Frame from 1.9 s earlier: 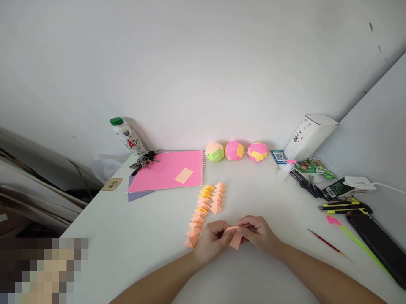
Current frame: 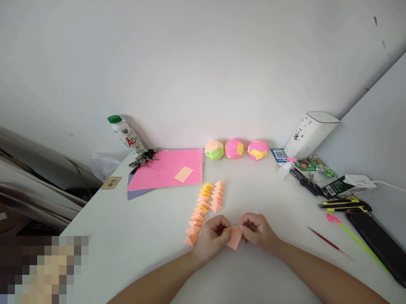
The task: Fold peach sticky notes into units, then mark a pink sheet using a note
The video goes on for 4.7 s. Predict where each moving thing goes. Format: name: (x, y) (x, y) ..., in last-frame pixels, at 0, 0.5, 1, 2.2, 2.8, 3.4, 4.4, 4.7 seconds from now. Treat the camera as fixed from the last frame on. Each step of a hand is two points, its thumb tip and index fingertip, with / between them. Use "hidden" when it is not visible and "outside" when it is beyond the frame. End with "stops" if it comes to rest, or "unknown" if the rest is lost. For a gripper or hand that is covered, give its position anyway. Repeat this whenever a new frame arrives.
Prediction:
peach sticky note: (235, 237) (235, 240) (233, 232) (238, 232) (241, 213) (232, 225) (234, 220) (232, 221)
left hand: (231, 231)/(227, 233) (233, 230)/(229, 233) (230, 224)/(226, 229) (238, 232)/(237, 220) (231, 222)/(229, 240) (229, 217)/(234, 225) (237, 226)/(236, 232) (234, 224)/(233, 230)
right hand: (239, 229)/(242, 232) (240, 231)/(243, 234) (240, 221)/(241, 224) (239, 223)/(246, 232) (246, 215)/(247, 218) (240, 233)/(233, 234) (238, 226)/(240, 229) (239, 222)/(237, 218)

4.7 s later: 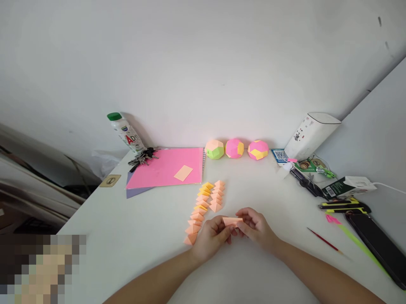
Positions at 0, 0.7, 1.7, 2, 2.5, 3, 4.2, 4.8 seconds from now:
peach sticky note: (232, 221) (232, 222) (233, 225) (229, 222) (238, 215) (233, 219) (233, 230) (234, 227)
left hand: (233, 224)/(232, 230) (235, 226)/(230, 236) (235, 229)/(233, 239) (232, 225)/(229, 236) (232, 224)/(226, 228) (230, 221)/(228, 220) (231, 227)/(236, 219) (232, 228)/(241, 224)
right hand: (238, 222)/(237, 218) (238, 223)/(239, 230) (240, 231)/(241, 234) (241, 223)/(244, 224) (240, 220)/(240, 227) (248, 220)/(245, 219) (237, 229)/(239, 234) (238, 225)/(239, 224)

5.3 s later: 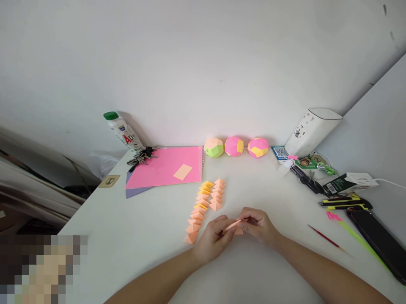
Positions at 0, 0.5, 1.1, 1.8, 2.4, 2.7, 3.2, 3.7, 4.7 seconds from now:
peach sticky note: (235, 225) (236, 227) (235, 227) (237, 231) (237, 231) (237, 231) (237, 234) (239, 233) (237, 230)
left hand: (235, 227)/(243, 227) (233, 228)/(238, 225) (235, 226)/(236, 220) (235, 223)/(233, 226) (233, 221)/(228, 227) (232, 220)/(227, 227) (234, 225)/(232, 228) (231, 225)/(228, 227) (229, 222)/(225, 225)

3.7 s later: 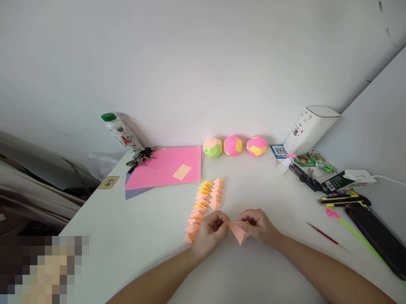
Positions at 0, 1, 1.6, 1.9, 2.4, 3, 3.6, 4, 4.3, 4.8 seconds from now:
peach sticky note: (239, 231) (237, 229) (234, 224) (232, 223) (232, 221) (233, 223) stops
left hand: (231, 224)/(227, 226) (229, 221)/(225, 224) (228, 216)/(221, 214) (227, 219)/(223, 222) (230, 225)/(233, 209) (233, 222)/(238, 219) (232, 223)/(239, 221) (232, 224)/(239, 224) stops
right hand: (239, 224)/(240, 229) (237, 221)/(238, 226) (241, 215)/(235, 220) (236, 222)/(233, 215) (236, 222)/(238, 225) (238, 223)/(239, 219) (238, 222)/(238, 225) (238, 221)/(239, 224) stops

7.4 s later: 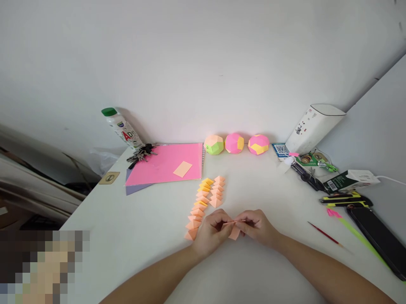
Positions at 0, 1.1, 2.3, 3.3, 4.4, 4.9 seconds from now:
peach sticky note: (235, 230) (234, 232) (233, 220) (236, 224) (233, 229) (231, 224)
left hand: (233, 222)/(232, 229) (230, 227)/(227, 231) (226, 211)/(227, 219) (233, 222)/(233, 215) (234, 221)/(234, 216) (231, 219)/(230, 213)
right hand: (236, 224)/(234, 227) (240, 227)/(243, 228) (240, 214)/(242, 220) (240, 217)/(238, 218) (238, 221)/(235, 220) (236, 229)/(232, 220)

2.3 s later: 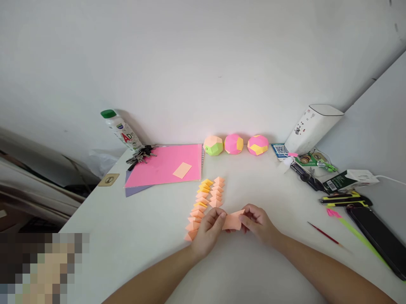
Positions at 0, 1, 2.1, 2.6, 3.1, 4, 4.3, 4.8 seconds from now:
peach sticky note: (233, 220) (236, 225) (233, 230) (231, 225) (233, 226) stops
left hand: (225, 212)/(226, 220) (232, 222)/(233, 216) (233, 222)/(234, 217) (231, 220)/(229, 214) (232, 221)/(232, 218) (234, 222)/(233, 227) stops
right hand: (240, 215)/(242, 221) (240, 218)/(237, 219) (238, 222)/(235, 221) (236, 230)/(232, 220) (239, 224)/(233, 225) stops

